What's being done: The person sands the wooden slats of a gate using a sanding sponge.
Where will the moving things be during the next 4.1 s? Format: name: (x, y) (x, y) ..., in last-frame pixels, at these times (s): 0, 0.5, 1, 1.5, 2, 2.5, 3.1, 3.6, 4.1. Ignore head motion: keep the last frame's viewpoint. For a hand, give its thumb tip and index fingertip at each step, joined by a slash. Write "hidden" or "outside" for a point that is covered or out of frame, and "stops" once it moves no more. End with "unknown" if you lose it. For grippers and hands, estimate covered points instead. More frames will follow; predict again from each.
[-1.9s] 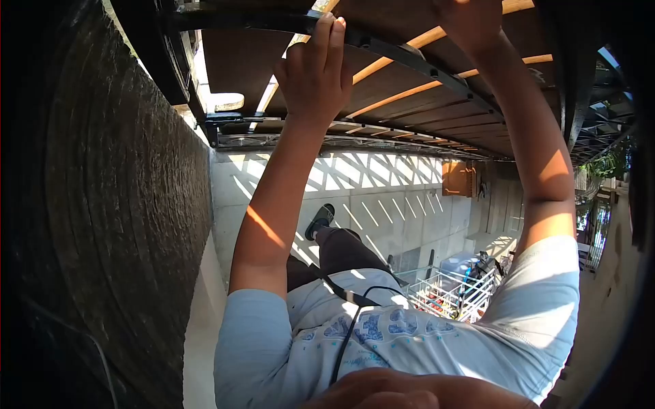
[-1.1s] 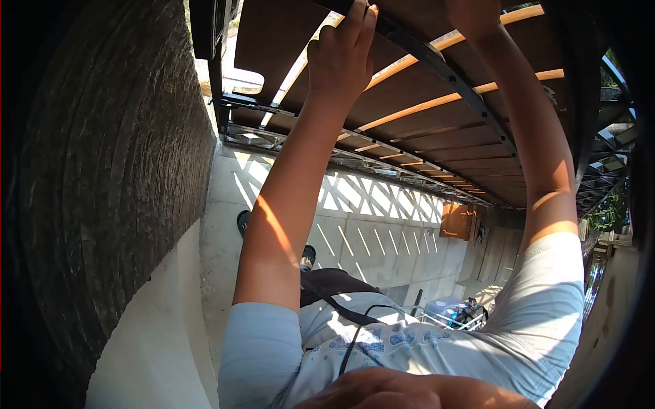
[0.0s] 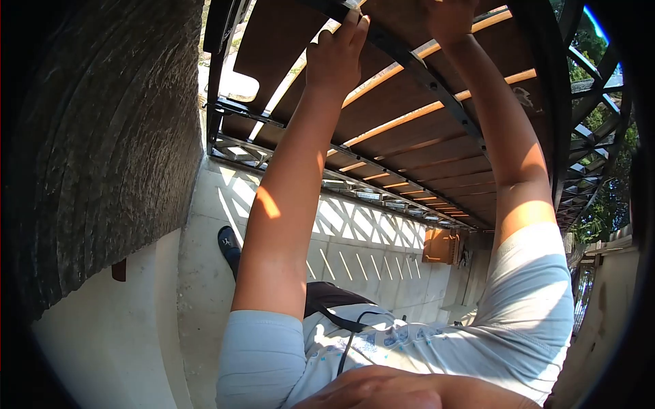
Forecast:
left hand: (349, 55)/(363, 19) (346, 54)/(357, 20) (348, 49)/(356, 22) (348, 49)/(357, 25) (351, 48)/(357, 28) (353, 48)/(359, 29) (354, 49)/(358, 31) (358, 49)/(359, 32) (364, 41)/(362, 29)
right hand: outside outside outside (404, 7)/outside outside outside outside outside (425, 3)/outside

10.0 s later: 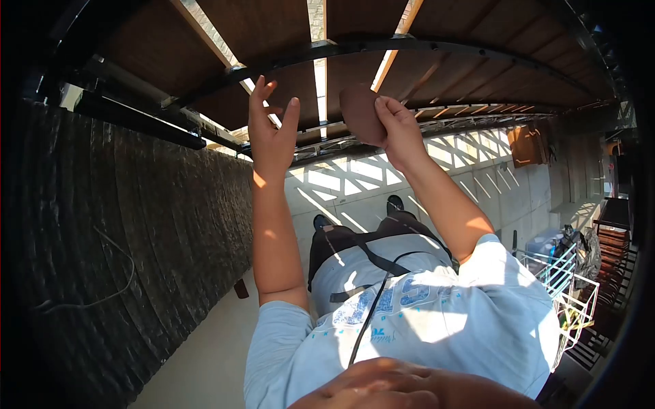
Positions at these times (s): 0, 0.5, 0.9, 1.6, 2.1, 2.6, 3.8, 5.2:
blue and brown sanding sponge: (361, 115) (373, 210) (441, 256) (442, 287) (373, 192) (318, 17) outside (248, 9)
left hand: (298, 103)/(266, 80) (390, 227)/(376, 210) (441, 248)/(431, 230) (439, 287)/(450, 275) (369, 226)/(364, 195) (310, 187)/(316, 173) (304, 191)/(301, 198) (311, 220)/(304, 228)
right hand: (379, 98)/(365, 100) (384, 220)/(374, 206) (445, 249)/(435, 240) (443, 272)/(430, 270) (366, 210)/(367, 197) (310, 39)/(313, 17) (249, 25)/(246, 7) (256, 26)/(242, 10)

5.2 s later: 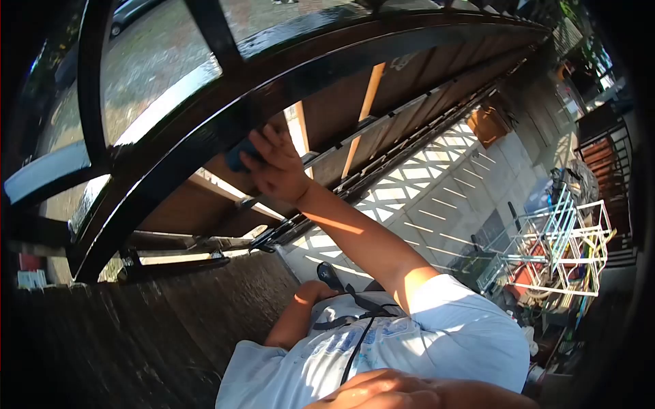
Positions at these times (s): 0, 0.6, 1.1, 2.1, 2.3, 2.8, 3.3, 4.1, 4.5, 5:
blue and brown sanding sponge: (243, 155) (266, 165) (394, 229) (357, 262) (387, 266) (441, 269) (452, 275) (438, 251) (381, 175) (262, 155)
left hand: (339, 287)/(335, 294) (333, 277)/(332, 268) (585, 242)/(583, 225) (340, 376)/(354, 375) (319, 374)/(323, 362) (339, 333)/(336, 333) (339, 317)/(333, 316) (498, 397)/(515, 367) (351, 345)/(341, 335) (390, 323)/(374, 323)
right hand: (255, 170)/(239, 159) (280, 180)/(266, 175) (405, 234)/(395, 235) (359, 265)/(355, 264) (389, 270)/(386, 266) (440, 275)/(437, 272) (452, 277)/(447, 271) (436, 250)/(435, 252) (389, 184)/(381, 179) (282, 153)/(267, 158)

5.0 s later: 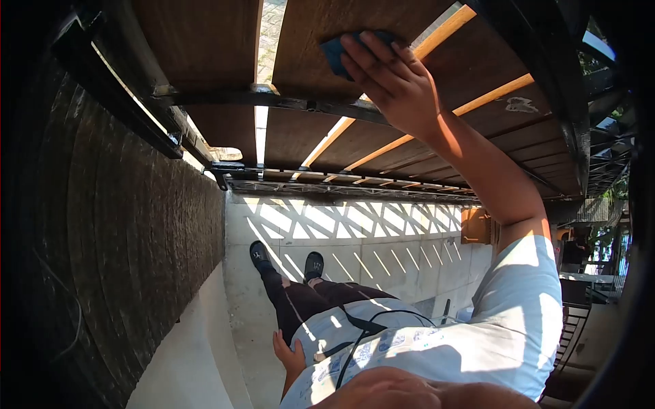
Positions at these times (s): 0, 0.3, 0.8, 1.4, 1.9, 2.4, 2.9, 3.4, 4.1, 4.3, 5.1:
blue and brown sanding sponge: (346, 53) (357, 35) outside (334, 24) (316, 48) outside outside (367, 1) (303, 72) (293, 70) (165, 83)
left hand: (297, 341)/(280, 331) (287, 327)/(273, 310) (274, 135)/(247, 111) (347, 79)/(264, 41) (336, 95)/(262, 63) (347, 97)/(284, 59) (345, 100)/(270, 61) (347, 102)/(272, 65) (311, 113)/(268, 87) (304, 106)/(274, 85) (302, 111)/(273, 87)
right hand: (367, 71)/(349, 59) (380, 54)/(361, 33) (367, 39)/(361, 10) (360, 27)/(361, 14) (332, 77)/(325, 56) (372, 34)/(370, 10) (352, 46)/(348, 15) (386, 49)/(371, 20) (335, 84)/(310, 73) (331, 79)/(299, 70) (192, 74)/(164, 69)

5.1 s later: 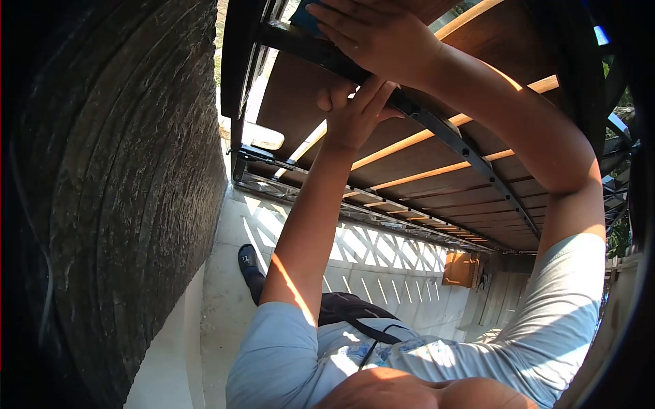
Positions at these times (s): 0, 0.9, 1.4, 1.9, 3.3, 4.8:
blue and brown sanding sponge: (307, 16) hidden hidden hidden outside outside
left hand: (402, 113)/(392, 81) (409, 116)/(391, 79) (412, 113)/(392, 78) (410, 124)/(390, 80) (406, 140)/(395, 80) (408, 136)/(396, 79)
right hand: (342, 25)/(320, 1) (340, 35)/(316, 22) (355, 35)/(337, 26) (401, 42)/(376, 25) (423, 10)/outside (402, 37)/(386, 12)

